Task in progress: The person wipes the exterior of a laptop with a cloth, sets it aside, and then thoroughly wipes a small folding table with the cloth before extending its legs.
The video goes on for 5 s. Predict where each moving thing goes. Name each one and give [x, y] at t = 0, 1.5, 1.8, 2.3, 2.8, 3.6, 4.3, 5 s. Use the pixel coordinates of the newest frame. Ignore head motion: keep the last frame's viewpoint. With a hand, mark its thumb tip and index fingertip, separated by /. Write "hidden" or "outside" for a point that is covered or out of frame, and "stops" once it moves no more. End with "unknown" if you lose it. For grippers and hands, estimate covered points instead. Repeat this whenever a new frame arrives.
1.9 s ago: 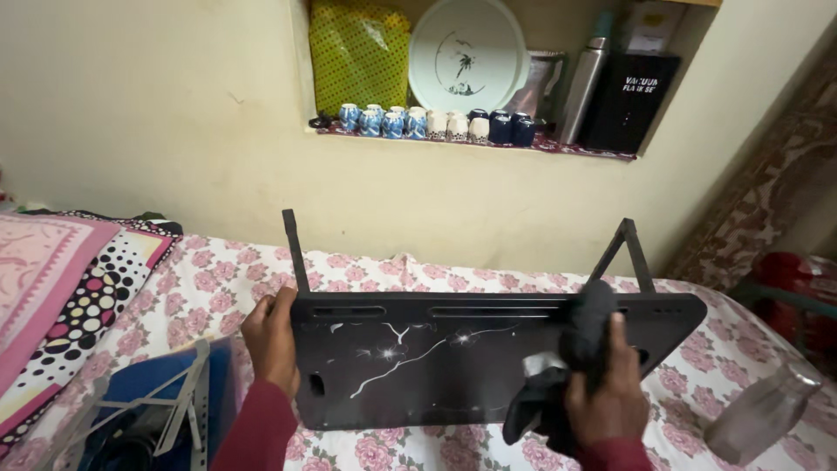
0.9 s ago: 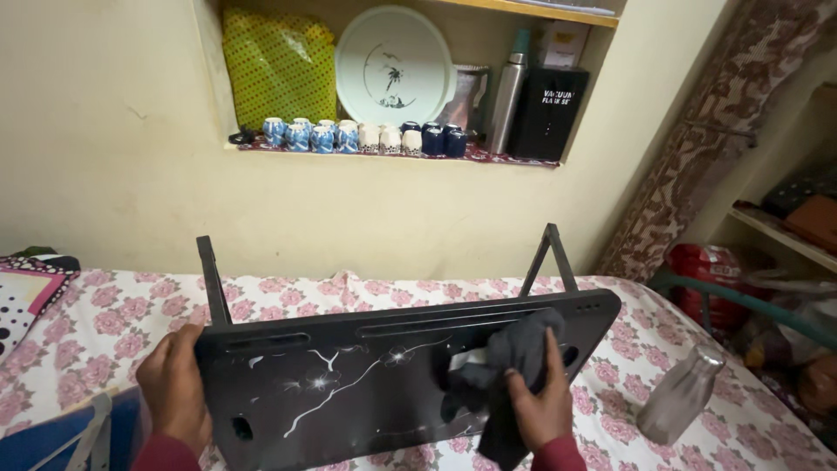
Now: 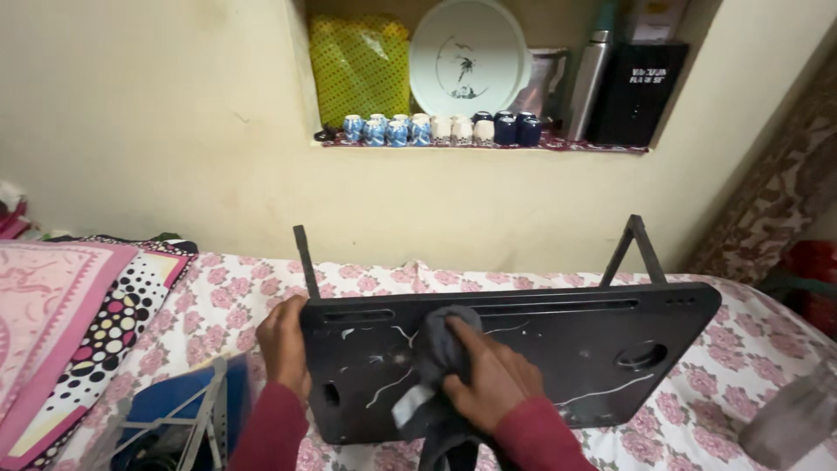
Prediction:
dark gray cloth: [438, 379] [496, 383] [492, 384] [462, 382] [438, 415] [427, 410] [475, 375] outside
left hand: [296, 299]/[307, 299] [306, 294]/[307, 317] [307, 293]/[306, 319] [303, 292]/[310, 311] [300, 291]/[309, 303] [302, 295]/[307, 315] [308, 288]/[309, 317] [313, 291]/[324, 309]
right hand: [453, 384]/[461, 320] [497, 361]/[505, 309] [489, 353]/[498, 311] [448, 347]/[459, 314] [438, 394]/[440, 338] [412, 377]/[446, 306] [503, 350]/[523, 316] outside

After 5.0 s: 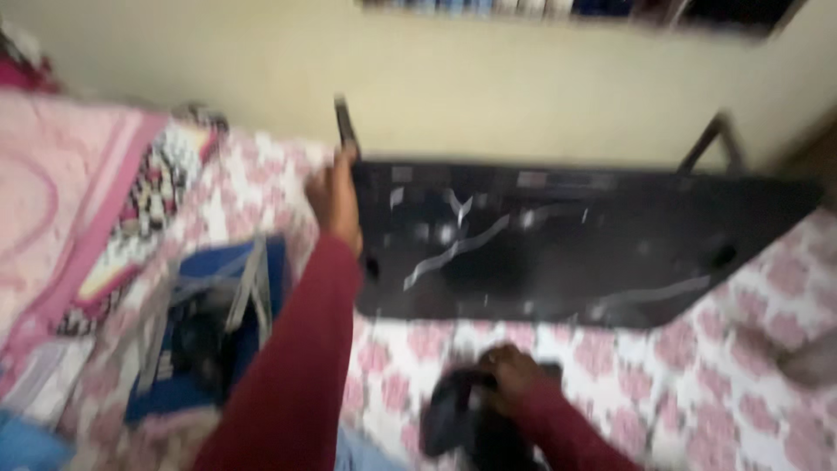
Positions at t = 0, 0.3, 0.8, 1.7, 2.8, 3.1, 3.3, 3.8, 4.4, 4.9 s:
dark gray cloth: [477, 416] [484, 426] [584, 227] [448, 272] [468, 369] [465, 379] [465, 370] [472, 382] [501, 363] [593, 189]
left hand: [344, 154]/[356, 175] [347, 148]/[349, 177] [350, 147]/[348, 180] [347, 149]/[342, 185] stops
right hand: [487, 394]/[481, 368] [479, 409]/[446, 382] [559, 232]/[589, 230] [454, 251]/[504, 189] [514, 344]/[532, 318] [480, 414]/[482, 369] [485, 385]/[486, 359] [507, 358]/[518, 344] [536, 360]/[535, 349] [572, 206]/[630, 181]

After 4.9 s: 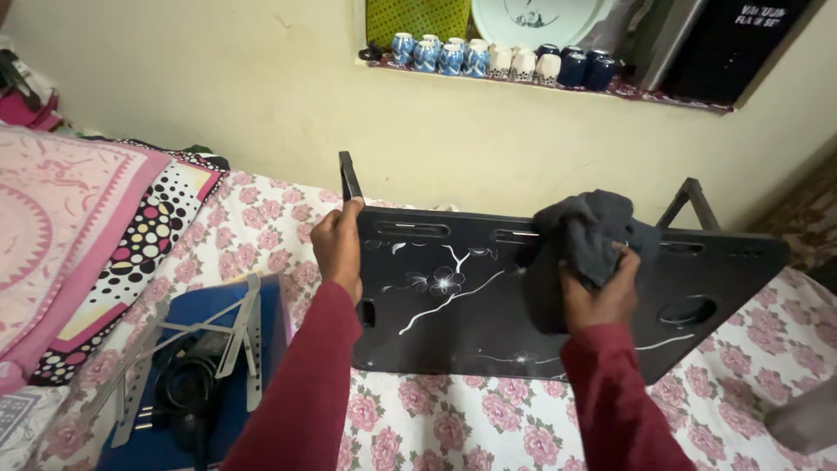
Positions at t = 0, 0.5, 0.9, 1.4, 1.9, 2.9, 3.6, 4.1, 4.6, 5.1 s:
dark gray cloth: [586, 249] [467, 229] [670, 242] [466, 225] [450, 224] [472, 224] [463, 229] [477, 232] [475, 228] [495, 222]
left hand: [356, 201]/[351, 233] [353, 202]/[351, 231] [350, 200]/[353, 224] [351, 195]/[356, 228] [373, 205]/[363, 202] [407, 233]/[361, 208] [431, 282]/[389, 229] [435, 305]/[411, 264] [434, 310]/[418, 265] [472, 302]/[452, 265]
right hand: [567, 263]/[619, 244] [435, 243]/[426, 190] [656, 266]/[666, 216] [463, 252]/[459, 195] [458, 261]/[431, 194] [496, 268]/[479, 189] [492, 274]/[471, 198] [494, 272]/[468, 200] [493, 271]/[469, 197] [523, 269]/[502, 193]

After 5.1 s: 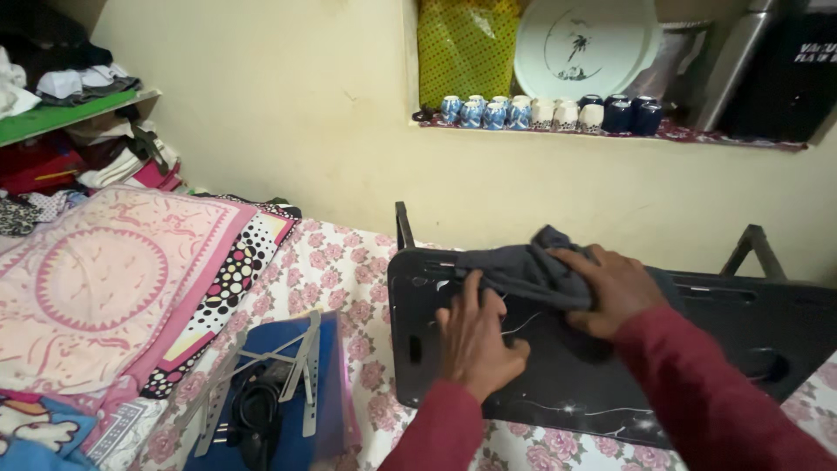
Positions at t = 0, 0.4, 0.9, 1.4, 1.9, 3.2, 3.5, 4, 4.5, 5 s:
black folding table with floral print: [588, 348] [583, 349] [615, 348] [583, 343] [580, 348] [594, 354] [604, 342] [620, 225] [642, 293] [597, 302]
dark gray cloth: [543, 275] [639, 284] [627, 287] [761, 299] [755, 301] [589, 291] [624, 272] [775, 308] outside outside
left hand: [519, 353]/[500, 315] [599, 384]/[580, 338] [607, 364]/[569, 317] [717, 387]/[700, 335] [707, 375]/[704, 335] [414, 333]/[413, 323] [424, 308]/[423, 311] [648, 67]/[605, 52] [634, 124]/[571, 90] [551, 137]/[506, 126]
right hand: [573, 322]/[550, 247] [665, 330]/[653, 253] [649, 335]/[634, 254] [776, 340]/[766, 264] [768, 343]/[761, 270] [593, 308]/[601, 252] [634, 284]/[648, 242] [811, 308]/[816, 282] outside [827, 115]/outside

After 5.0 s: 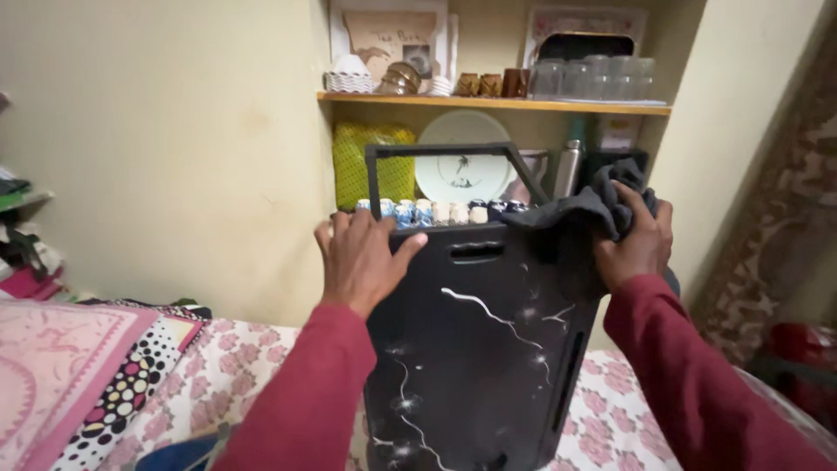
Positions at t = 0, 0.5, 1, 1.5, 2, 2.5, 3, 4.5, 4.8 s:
black folding table with floral print: [471, 366] [478, 352] [476, 365] [477, 364] [478, 359] [482, 366] [471, 356] [468, 344] [476, 342]
dark gray cloth: [595, 222] [467, 232] [553, 239] [462, 241] [595, 235] [473, 243] [587, 235] [562, 231] [513, 231]
left hand: [424, 239]/[391, 230] [405, 243]/[389, 229] [421, 238]/[397, 230] [399, 247]/[392, 228] [425, 237]/[402, 228] [403, 245]/[394, 225] [415, 241]/[393, 225] [404, 242]/[389, 221] [389, 258]/[359, 212]
right hand: [588, 225]/[609, 188] [442, 247]/[452, 202] [551, 214]/[564, 200] [425, 255]/[428, 208] [586, 228]/[601, 206] [404, 234]/[416, 204] [584, 218]/[595, 201] [505, 202]/[529, 204] [431, 219]/[456, 204]

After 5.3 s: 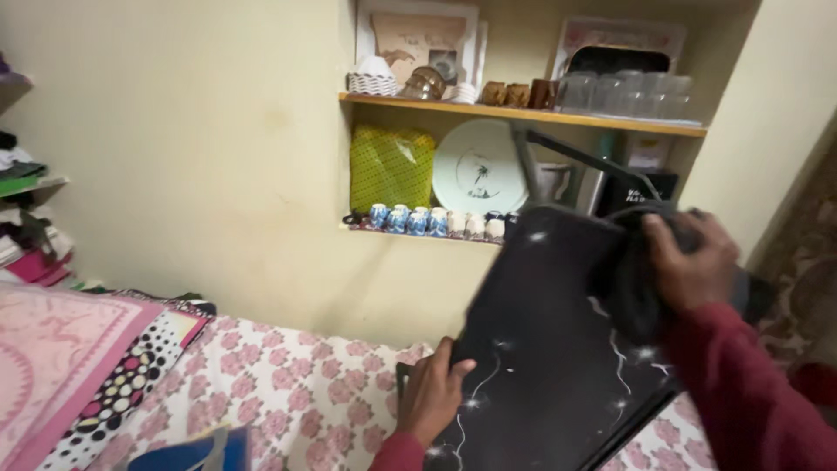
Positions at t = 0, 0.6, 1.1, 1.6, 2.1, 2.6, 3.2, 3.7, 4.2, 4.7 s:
black folding table with floral print: [562, 366] [474, 440] [484, 455] [509, 456] [498, 452] [497, 460] [508, 452] [505, 458] [504, 459] [516, 457]
dark gray cloth: [654, 268] [636, 402] [631, 412] [664, 414] [491, 394] [620, 407] [464, 388] [612, 413] [520, 409] [437, 387]
left hand: [469, 358]/[450, 340] [524, 401]/[529, 380] [506, 424]/[487, 394] [421, 351]/[425, 345] [354, 353]/[353, 363] [360, 354]/[356, 365] [353, 354]/[349, 367] [356, 356]/[352, 369] [348, 356]/[345, 369] [337, 357]/[346, 362]
right hand: [650, 219]/[671, 218] [624, 353]/[652, 354] [604, 391]/[624, 373] [640, 388]/[662, 375] [444, 364]/[465, 359] [600, 397]/[610, 382] [405, 369]/[420, 353] [600, 390]/[618, 381] [498, 391]/[508, 376] [393, 406]/[376, 367]

